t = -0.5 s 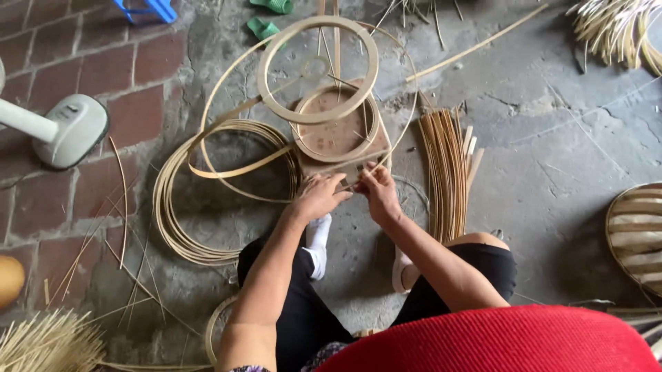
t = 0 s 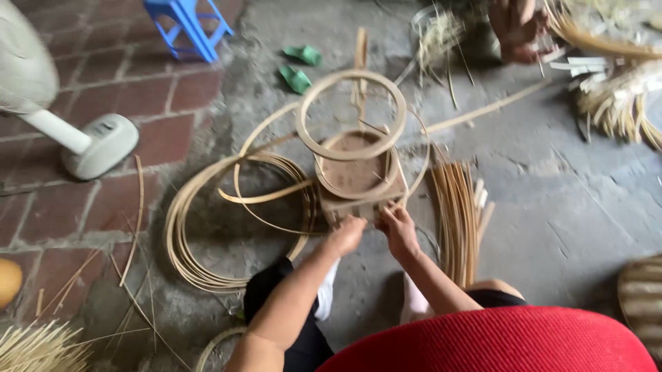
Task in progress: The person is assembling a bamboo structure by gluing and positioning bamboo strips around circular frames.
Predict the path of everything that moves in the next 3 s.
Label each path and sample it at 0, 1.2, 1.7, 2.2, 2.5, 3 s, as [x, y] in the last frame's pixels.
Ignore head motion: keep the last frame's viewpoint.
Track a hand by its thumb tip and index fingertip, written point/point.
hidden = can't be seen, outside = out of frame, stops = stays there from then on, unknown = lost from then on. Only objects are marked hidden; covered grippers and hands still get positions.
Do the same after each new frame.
thin bamboo strip hoop: [427, 160] [413, 193] [419, 187] [417, 186] [422, 175] [428, 167]
flat straight bamboo slat: [483, 227] [483, 227] [484, 249] [495, 261] [488, 225] [474, 153]
left hand: [358, 225]/[361, 226] [372, 242]/[374, 236] [374, 243]/[375, 240] [375, 231]/[377, 230] [377, 225]/[380, 217] [374, 229]/[380, 224]
right hand: [385, 208]/[384, 202] [457, 290]/[470, 289] [471, 299]/[475, 300] [481, 308]/[488, 297] [510, 276]/[499, 263] [466, 153]/[464, 151]

